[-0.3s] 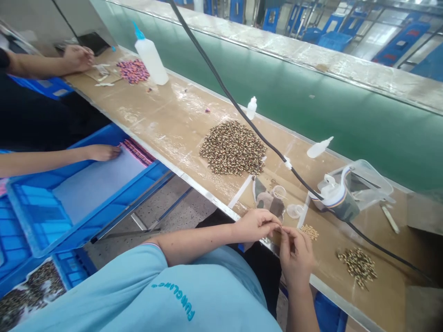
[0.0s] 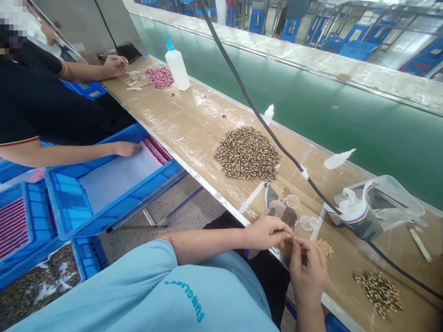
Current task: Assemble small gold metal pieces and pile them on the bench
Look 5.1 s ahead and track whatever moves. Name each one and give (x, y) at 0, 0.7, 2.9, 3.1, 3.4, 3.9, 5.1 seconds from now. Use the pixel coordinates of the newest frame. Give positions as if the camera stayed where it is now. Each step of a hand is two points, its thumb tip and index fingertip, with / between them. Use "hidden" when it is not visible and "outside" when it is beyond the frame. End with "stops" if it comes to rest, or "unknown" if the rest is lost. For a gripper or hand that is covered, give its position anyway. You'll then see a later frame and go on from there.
small gold metal piece: (291, 238) (290, 237) hidden hidden (292, 225) (294, 230) (286, 226)
thin applicator stick: hidden hidden (297, 236) (299, 237) (298, 237) (303, 240) (313, 222)
right hand: (295, 241)/(292, 239) (295, 242)/(291, 240) (298, 240)/(294, 237) (298, 240)/(295, 237) (298, 239)/(295, 237) (309, 244)/(302, 243) (319, 226)/(317, 228)

